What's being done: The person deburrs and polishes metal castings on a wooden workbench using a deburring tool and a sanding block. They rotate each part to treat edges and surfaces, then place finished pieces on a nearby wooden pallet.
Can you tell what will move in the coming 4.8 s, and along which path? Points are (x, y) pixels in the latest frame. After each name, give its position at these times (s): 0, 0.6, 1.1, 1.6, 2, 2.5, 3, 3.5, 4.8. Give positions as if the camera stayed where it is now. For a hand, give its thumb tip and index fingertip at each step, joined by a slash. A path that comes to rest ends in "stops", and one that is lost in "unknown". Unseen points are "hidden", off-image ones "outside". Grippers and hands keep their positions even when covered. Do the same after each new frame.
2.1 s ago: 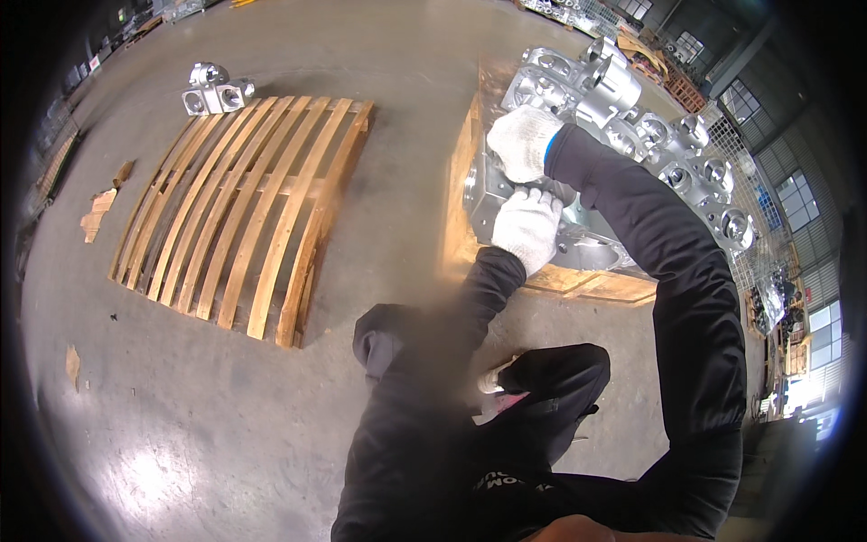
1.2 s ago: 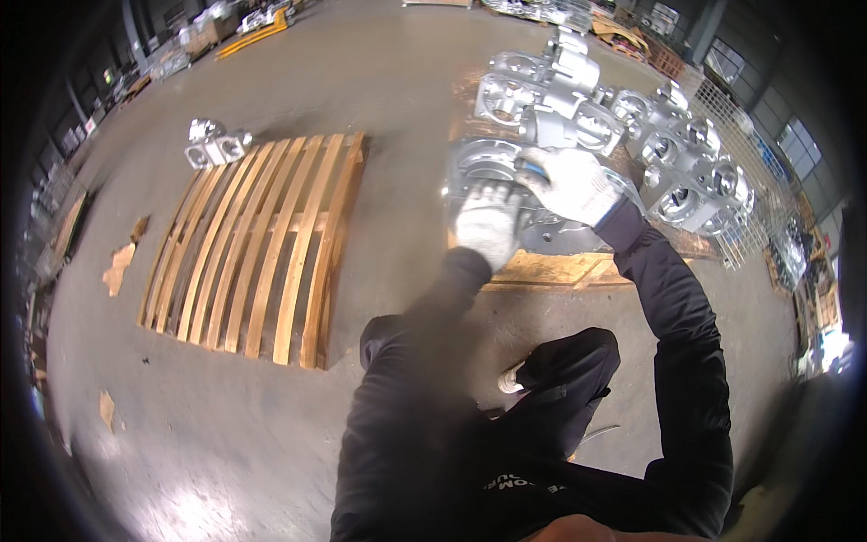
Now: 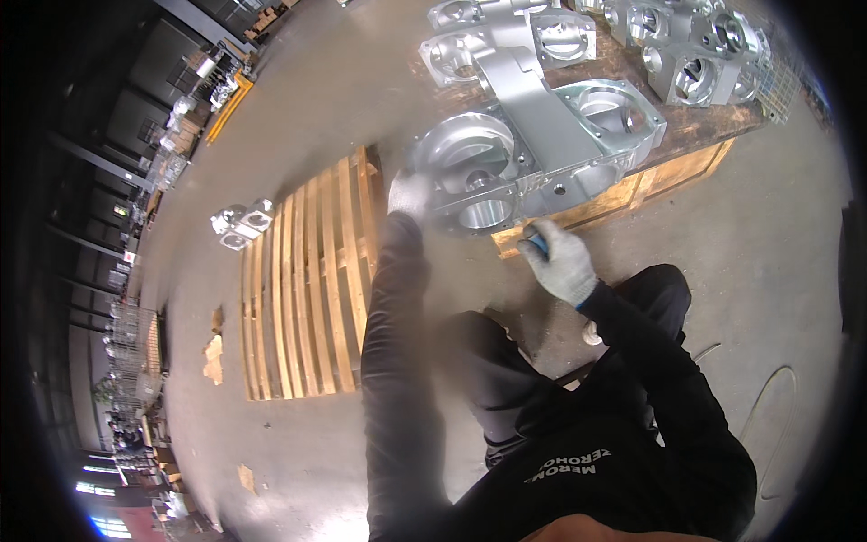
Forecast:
silver metal casting: (539, 146) (540, 140) (539, 136) (558, 130) (542, 145) (566, 137) (563, 131) (571, 128) (547, 129)
blue-handled deburring tool: (536, 241) (636, 84) (636, 80) (665, 158) (655, 136) (613, 192) (602, 189) (635, 133) (616, 212)
left hand: (430, 174)/(424, 175) (400, 158)/(432, 180) (425, 200)/(421, 207) (400, 157)/(415, 152) (408, 203)/(420, 198) (453, 78)/(442, 59) (568, 49)/(533, 41) (568, 46)/(536, 37) (460, 44)/(462, 32)
right hand: (526, 239)/(535, 227) (629, 84)/(633, 97) (621, 73)/(628, 89) (676, 137)/(666, 131) (644, 123)/(646, 120) (606, 186)/(613, 181) (601, 188)/(607, 184) (623, 136)/(625, 130) (607, 216)/(613, 198)

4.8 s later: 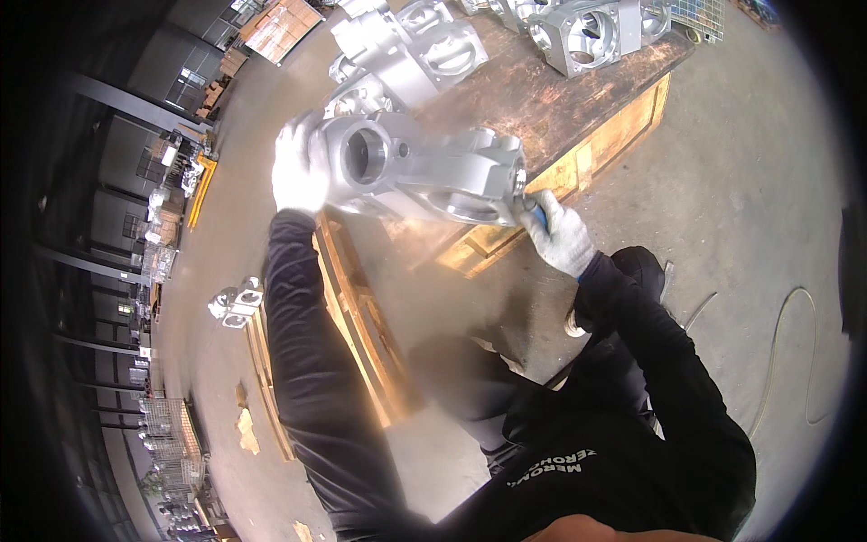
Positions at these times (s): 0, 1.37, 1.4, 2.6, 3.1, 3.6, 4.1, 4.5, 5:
silver metal casting: (420, 172) (421, 170) (420, 169) (395, 191) (395, 165) (413, 172) (416, 158) stops
blue-handled deburring tool: (536, 214) (543, 198) (543, 204) hidden (398, 192) (509, 127) (519, 262) (485, 237) (490, 255)
left hand: (317, 129)/(320, 114) (317, 127)/(313, 122) (317, 127)/(313, 123) (321, 117)/(315, 115) (321, 122)/(317, 119) (308, 125)/(291, 138) (349, 88)/(339, 72) (361, 147)/(327, 123) (387, 192)/(374, 198)
right hand: (527, 222)/(531, 200) (532, 203)/(526, 191) (531, 212)/(527, 199) (361, 157)/(374, 141) (394, 207)/(412, 189) (501, 123)/(493, 130) (503, 264)/(509, 240) (490, 250)/(488, 227) (485, 257)/(486, 247)

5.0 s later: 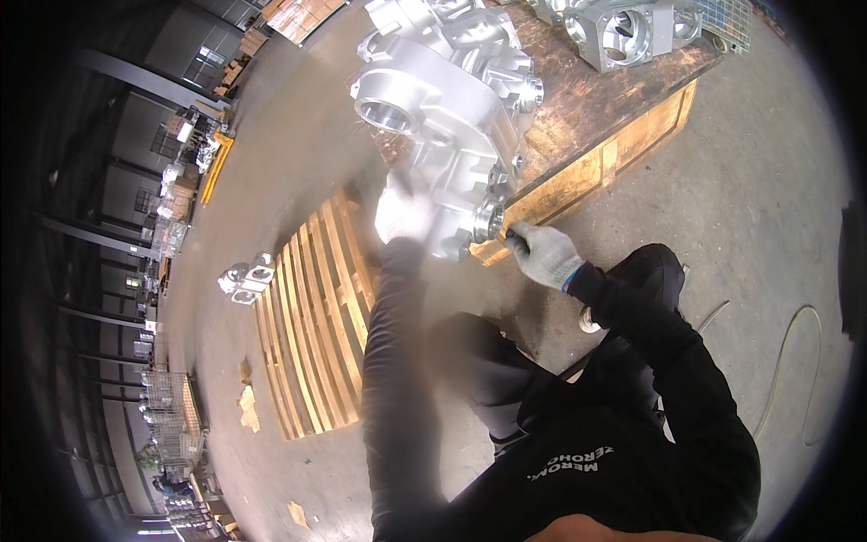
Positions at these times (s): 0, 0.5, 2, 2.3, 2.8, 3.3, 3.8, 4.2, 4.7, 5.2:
silver metal casting: (451, 140) (449, 138) (475, 132) (474, 137) (484, 131) (483, 127) (481, 129) (475, 130) (477, 121) (481, 146)
blue-handled deburring tool: (516, 241) (526, 200) (542, 178) (557, 197) (607, 128) (579, 150) (604, 124) (615, 111) (600, 112) (593, 192)
left hand: (417, 170)/(401, 176) (413, 165)/(402, 175) (418, 161)/(412, 165) (416, 162)/(410, 164) (413, 164)/(412, 163) (413, 161)/(411, 165) (409, 165)/(408, 165) (368, 123)/(352, 113) (437, 55)/(392, 27) (413, 64)/(400, 35)
right hand: (511, 243)/(513, 233) (516, 207)/(514, 195) (539, 181)/(544, 176) (541, 197)/(544, 191) (598, 131)/(602, 116) (573, 152)/(579, 148) (590, 122)/(593, 120) (596, 103)/(602, 91) (580, 114)/(579, 120) (595, 200)/(594, 185)

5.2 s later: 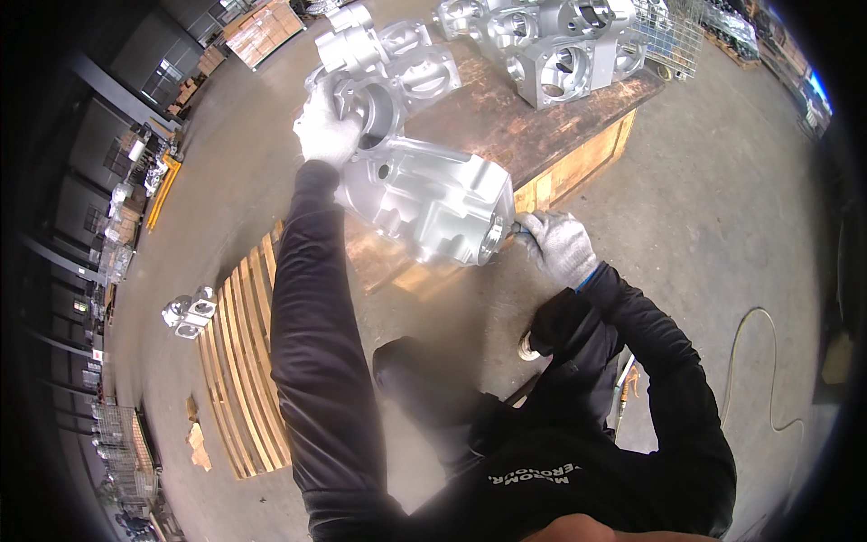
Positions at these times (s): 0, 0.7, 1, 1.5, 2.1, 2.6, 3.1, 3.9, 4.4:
silver metal casting: (413, 187) (419, 183) (413, 185) (408, 182) (389, 195) (399, 181) (401, 180) (410, 179) (404, 192)
blue-handled deburring tool: (523, 228) (504, 253) (532, 219) (486, 146) (392, 157) (428, 80) (431, 124) (523, 165) (508, 228)
left hand: (352, 105)/(343, 75) (356, 100)/(344, 76) (358, 100)/(345, 75) (361, 100)/(349, 77) (354, 85)/(350, 71) (345, 91)/(347, 80) (364, 100)/(349, 79) (358, 100)/(345, 77) (355, 104)/(347, 75)
right hand: (525, 235)/(524, 221) (500, 255)/(502, 242) (514, 222)/(512, 217) (482, 157)/(481, 136) (395, 163)/(398, 152) (410, 91)/(412, 84) (435, 132)/(426, 122) (523, 179)/(506, 162) (507, 206)/(500, 197)

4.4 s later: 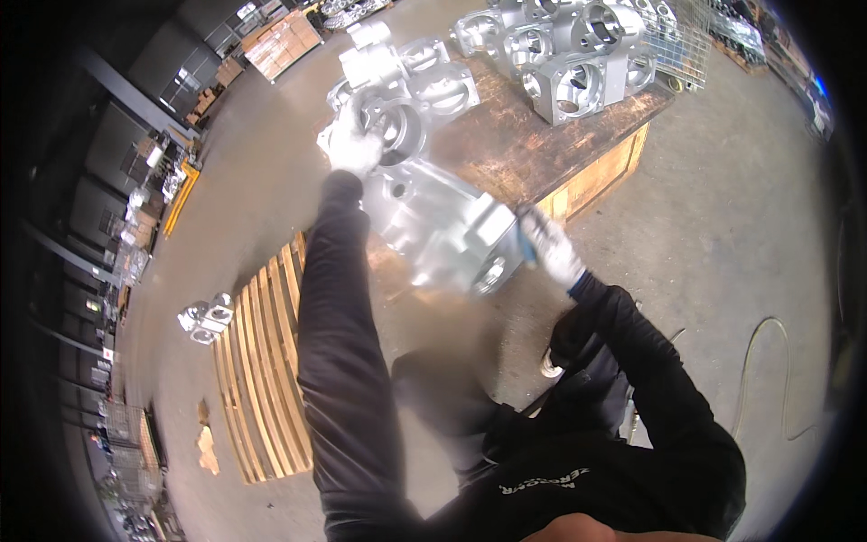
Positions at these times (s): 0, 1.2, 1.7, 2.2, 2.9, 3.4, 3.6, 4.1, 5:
silver metal casting: (427, 206) (397, 218) (405, 224) (407, 225) (410, 234) (408, 227) (410, 225) (408, 230) (413, 214)
blue-handled deburring tool: (526, 241) (483, 286) (483, 288) (465, 283) (477, 307) (465, 280) (466, 280) (475, 310) (506, 314)
left hand: (379, 120)/(372, 91) (453, 224)/(442, 239) (444, 240)/(439, 250) (445, 255)/(444, 271) (457, 247)/(445, 265) (457, 254)/(449, 271) (458, 254)/(449, 273) (456, 250)/(445, 267) (467, 216)/(457, 233)
right hand: (525, 220)/(518, 211) (492, 290)/(481, 277) (477, 292)/(476, 289) (459, 283)/(458, 279) (473, 310)/(472, 302) (454, 280)/(460, 279) (454, 277)/(460, 278) (470, 312)/(471, 299) (491, 302)/(489, 300)

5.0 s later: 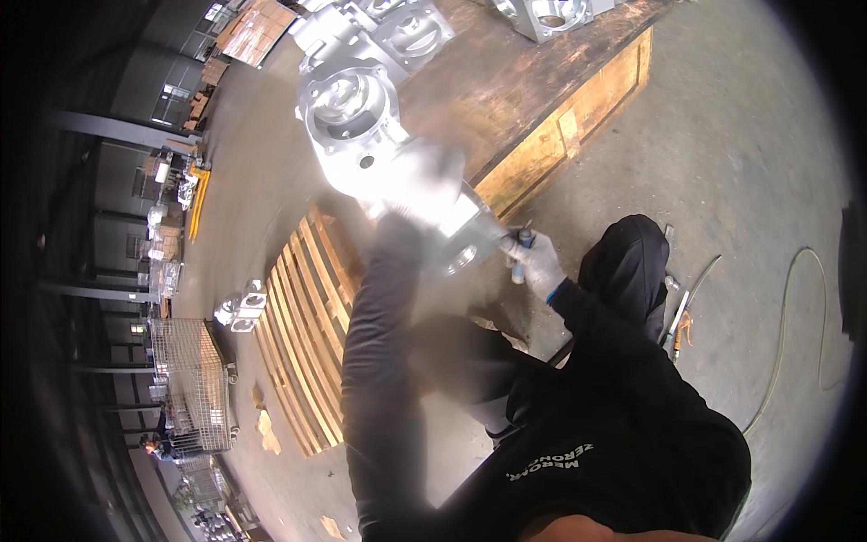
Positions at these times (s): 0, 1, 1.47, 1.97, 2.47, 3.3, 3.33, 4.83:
silver metal casting: (393, 165) (424, 129) stops
blue-handled deburring tool: (522, 253) (533, 172) (532, 171) (532, 172) (534, 173) (534, 177) (534, 178) (544, 185)
left hand: (452, 155)/(445, 175) (478, 74)/(461, 104) (473, 72)/(459, 106) (471, 74)/(458, 108) (470, 74)/(456, 108) (477, 68)/(461, 105) (478, 68)/(462, 105) (484, 68)/(471, 95)
right hand: (503, 242)/(501, 240) (527, 181)/(531, 171) (532, 176)/(533, 165) (537, 177)/(537, 162) (532, 174)/(535, 164) (532, 182)/(536, 167) (532, 184)/(536, 167) (546, 198)/(548, 183)

